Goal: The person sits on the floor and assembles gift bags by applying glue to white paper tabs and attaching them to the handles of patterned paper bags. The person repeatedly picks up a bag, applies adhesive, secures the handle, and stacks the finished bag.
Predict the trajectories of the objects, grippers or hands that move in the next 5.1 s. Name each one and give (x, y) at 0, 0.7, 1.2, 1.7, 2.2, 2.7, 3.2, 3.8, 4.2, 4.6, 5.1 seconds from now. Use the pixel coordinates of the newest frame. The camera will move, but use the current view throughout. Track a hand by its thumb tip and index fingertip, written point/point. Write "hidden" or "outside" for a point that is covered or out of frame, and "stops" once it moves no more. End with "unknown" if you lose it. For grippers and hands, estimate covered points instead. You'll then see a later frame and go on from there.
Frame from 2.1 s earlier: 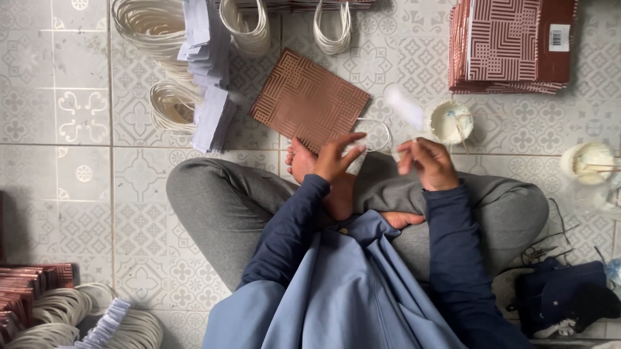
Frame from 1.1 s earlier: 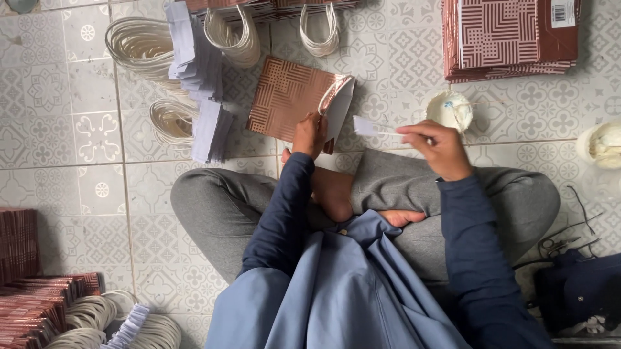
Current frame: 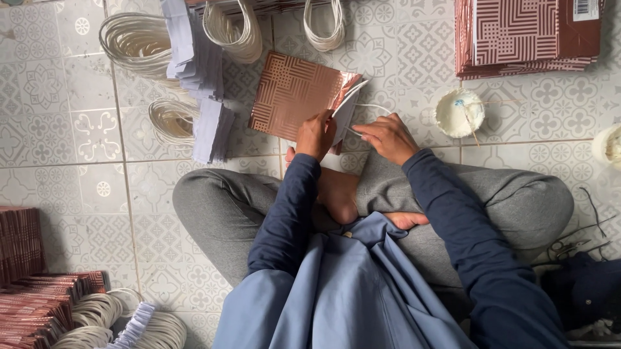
left hand: (333, 123)/(333, 117) (333, 122)/(336, 115) (336, 124)/(337, 117) (338, 126)/(337, 116) (339, 126)/(339, 118) (346, 130)/(340, 128) (343, 129)/(341, 123) (341, 128)/(340, 123) (346, 131)/(339, 131) (348, 125)/(354, 101) (349, 122)/(357, 101)
right hand: (361, 135)/(353, 127) (365, 139)/(358, 137) (367, 141)/(360, 138) (367, 141)/(361, 139) (366, 140)/(362, 139) (367, 142)/(361, 138) (368, 140)/(362, 140) (369, 137)/(361, 135) (369, 143)/(367, 136) (372, 140)/(375, 136) (357, 155)/(361, 157)

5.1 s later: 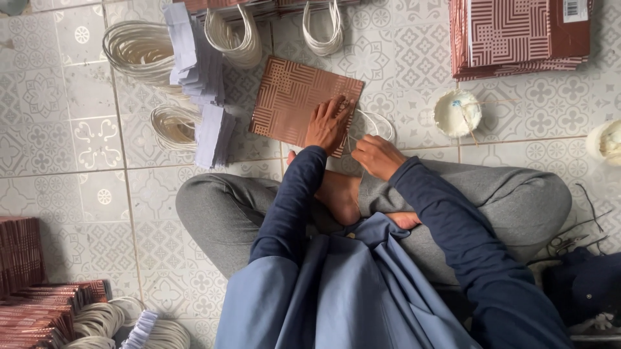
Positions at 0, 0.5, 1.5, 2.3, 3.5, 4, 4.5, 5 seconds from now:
copper patterned paper bag: (307, 106) (304, 105) (306, 106) (300, 109) (302, 110) (306, 104) (308, 109) outside
white cord handle with paper tab: (371, 128) (370, 129) (366, 130) (365, 127) (369, 124) (365, 126) (368, 137) (380, 91)
left hand: (346, 124)/(353, 103) (354, 122)/(359, 99) (358, 124)/(357, 97) (366, 90)/(369, 67) (362, 90)/(366, 64) (340, 79)/(340, 57) (326, 140)/(311, 133) (320, 94)/(296, 74)
right hand: (354, 155)/(359, 158) (351, 160)/(352, 162) (376, 122)/(369, 109) (374, 114)/(368, 105) (363, 140)/(356, 138) (365, 96)/(365, 83) (335, 87)/(336, 80) (408, 0)/outside

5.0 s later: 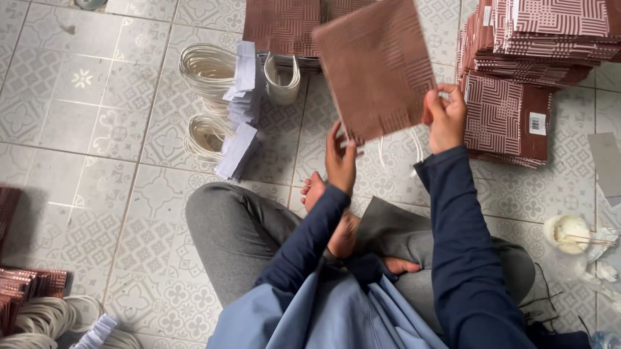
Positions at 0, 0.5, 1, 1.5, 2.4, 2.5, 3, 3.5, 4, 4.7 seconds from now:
copper patterned paper bag: (376, 70) (361, 38) (359, 40) (359, 45) stops
white cord handle with paper tab: (400, 148) (355, 85) hidden hidden hidden hidden hidden hidden hidden hidden
copper patterned paper bag: (506, 118) (506, 118) (506, 118) (506, 118) (512, 114) (518, 115) (387, 156) (337, 157) (330, 151) (334, 148)
left hand: (352, 140)/(336, 120) (350, 74)/(331, 60) (362, 81)/(352, 56) (461, 148)/(478, 124) (457, 156)/(465, 139) (460, 152)/(472, 138) (348, 152)/(341, 133) (316, 183)/(309, 174) (234, 174)/(216, 163) (234, 175)/(217, 167)
right hand: (431, 90)/(436, 85) (390, 61)/(399, 54) (394, 68)/(409, 51) (527, 165)/(549, 158) (523, 138)/(518, 138) (529, 140)/(531, 135) (424, 152)/(428, 141) (327, 190)/(319, 170) (314, 168)/(307, 154) (247, 145)/(247, 131)

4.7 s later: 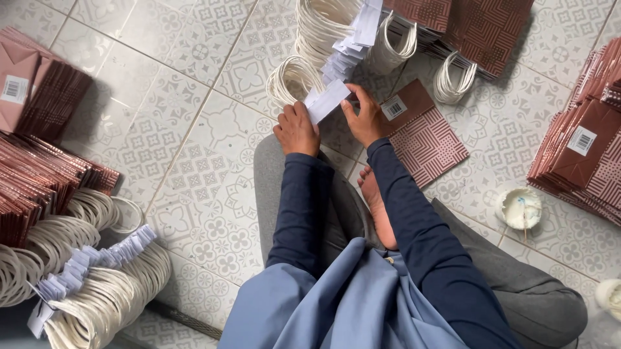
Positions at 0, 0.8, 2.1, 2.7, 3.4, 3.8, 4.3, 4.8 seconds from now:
pair of white cord handles with paper tabs: (310, 93) (326, 80) (450, 190) (439, 186) (452, 181) (455, 181) (454, 178) (452, 176)
thin glue stick with blue tip: hidden hidden (538, 220) (541, 217) (532, 204) (498, 195) (470, 204) (468, 203)
left hand: (313, 127)/(302, 114) (332, 112)/(299, 92) (437, 173)/(445, 175) (423, 175)/(427, 173) (433, 175)/(429, 166) (441, 178)/(441, 169) stops
right hand: (342, 101)/(346, 85) (364, 89)/(364, 81) (530, 226)/(540, 218) (534, 212)/(537, 209) (551, 213)/(552, 209) (506, 200)/(502, 197) (472, 210)/(464, 209) (464, 211)/(454, 211)

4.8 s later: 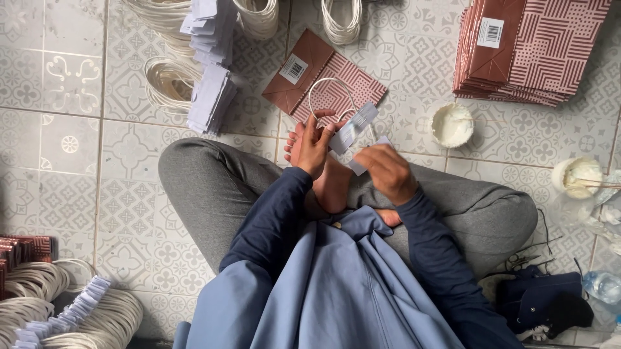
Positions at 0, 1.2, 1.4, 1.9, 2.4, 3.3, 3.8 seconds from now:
thin glue stick with blue tip: (361, 144) (362, 137) (364, 133) (356, 139) (372, 132) (378, 126) (386, 125)
left hand: (329, 126)/(332, 113) (331, 123)/(329, 107) (331, 123)/(333, 105) (325, 122)/(324, 105) (326, 121)/(324, 104) (324, 118)/(321, 103) (328, 120)/(328, 107)
right hand: (360, 154)/(352, 157) (379, 136)/(377, 133) (382, 132)/(381, 128) (368, 140)/(369, 137) (390, 131)/(389, 126) (398, 129)/(400, 125) (405, 125)/(408, 125)

